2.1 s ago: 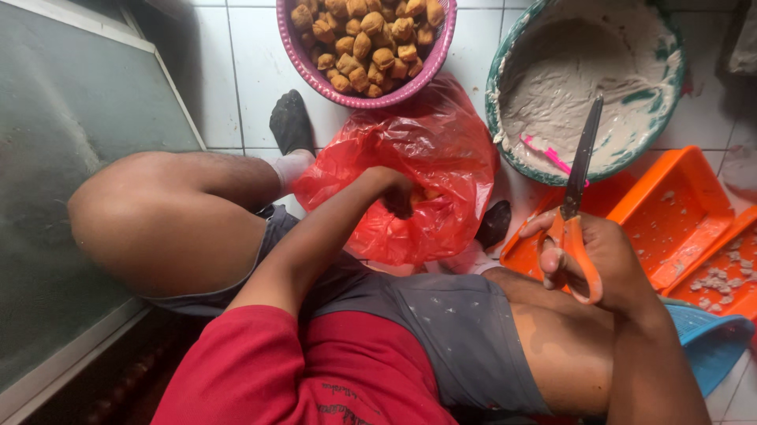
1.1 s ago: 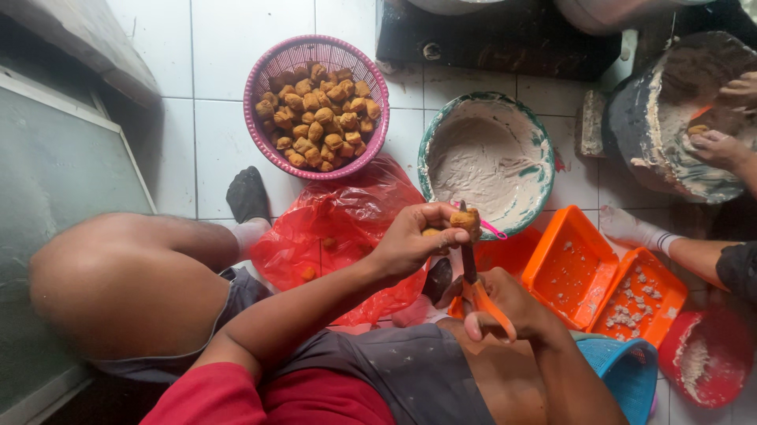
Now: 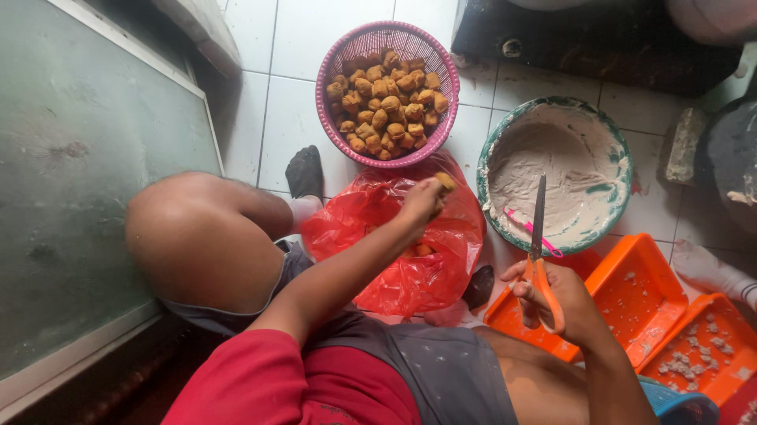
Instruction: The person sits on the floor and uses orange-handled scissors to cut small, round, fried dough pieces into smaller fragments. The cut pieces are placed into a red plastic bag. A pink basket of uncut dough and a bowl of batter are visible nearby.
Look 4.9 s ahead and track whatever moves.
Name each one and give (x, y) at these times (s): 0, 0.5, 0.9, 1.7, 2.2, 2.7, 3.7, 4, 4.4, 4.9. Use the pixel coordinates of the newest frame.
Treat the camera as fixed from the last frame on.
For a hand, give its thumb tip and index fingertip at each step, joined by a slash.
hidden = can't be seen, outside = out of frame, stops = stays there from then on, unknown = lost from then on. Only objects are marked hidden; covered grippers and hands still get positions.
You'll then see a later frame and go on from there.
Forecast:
orange-handled scissors: (535, 256) (540, 252) (568, 266) (520, 312) (515, 293) (543, 273) (571, 287) (592, 292) (595, 289) (583, 282)
fried dough piece: (445, 182) (481, 198) (525, 218) (528, 240) (528, 247) (465, 174) hidden hidden hidden hidden
left hand: (441, 181)/(449, 184) (521, 245)/(533, 212) (513, 221)/(525, 218) (521, 241)/(532, 238) (529, 263)/(534, 244) (468, 175)/(474, 169) (406, 266)/(406, 240) (442, 256)/(445, 239) (396, 250)/(406, 244) (445, 265)/(439, 261)
right hand: (517, 283)/(509, 278) (509, 270)/(504, 272) (522, 278)/(526, 268) (522, 355)/(480, 325) (498, 334)/(493, 315) (520, 304)/(511, 291) (548, 321)/(536, 302) (566, 309)/(550, 304) (575, 309)/(555, 301) (559, 316)/(543, 295)

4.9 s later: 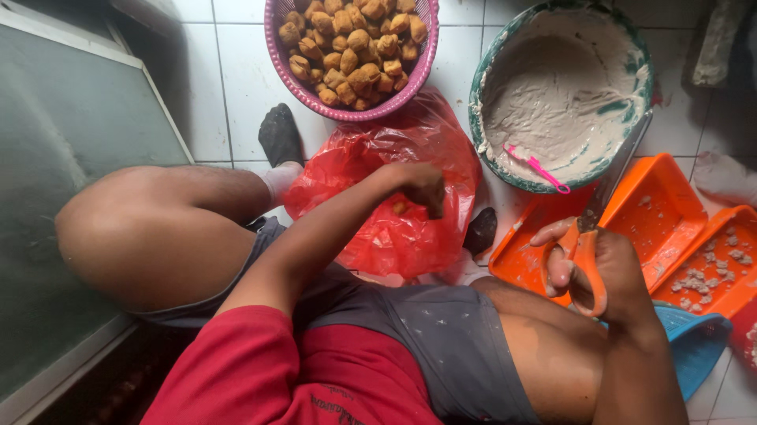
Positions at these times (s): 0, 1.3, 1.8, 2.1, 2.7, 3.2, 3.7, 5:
orange-handled scissors: (587, 224) (524, 278) (519, 271) (521, 257) (552, 212) (598, 209) (531, 251) (520, 218)
fried dough piece: hidden (516, 179) (527, 210) (520, 207) hidden hidden hidden hidden
fried dough piece: hidden (462, 186) (477, 213) (487, 226) (444, 130) (542, 211) (499, 135) (504, 170)
fried dough piece: hidden hidden hidden hidden hidden (496, 216) (453, 155) (470, 176)
left hand: (435, 214)/(429, 210) (504, 177)/(527, 171) (520, 220)/(532, 220) (529, 238)/(534, 218) (426, 91)/(451, 86) (531, 224)/(556, 192) (487, 144)/(511, 124) (508, 184)/(520, 175)
right hand: (559, 267)/(542, 241) (547, 339)/(477, 296) (504, 312)/(491, 294) (497, 296)/(494, 273) (519, 244)/(515, 236) (547, 223)/(542, 231) (548, 313)/(487, 272) (498, 250)/(498, 239)

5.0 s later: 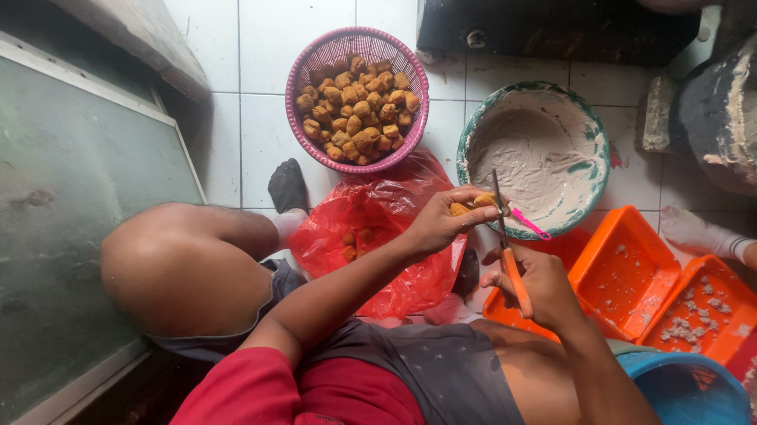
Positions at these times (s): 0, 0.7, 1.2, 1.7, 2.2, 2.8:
orange-handled scissors: (505, 246) (542, 240) (536, 244) (501, 280) (501, 291) (503, 274)
fried dough piece: (459, 209) (501, 241) (485, 186) (482, 177) (486, 199) (508, 238)
fried dough piece: hidden (479, 247) (449, 199) (435, 193) (444, 207) (473, 245)
left hand: (491, 214)/(502, 207) (505, 254)/(521, 202) (483, 201)/(488, 184) (469, 184)/(481, 169) (481, 207)/(495, 196) (508, 255)/(514, 240)
right hand: (488, 275)/(488, 266) (510, 258)/(508, 247) (524, 279)/(498, 258) (524, 328)/(469, 305) (541, 345)/(481, 321) (487, 318)/(484, 299)

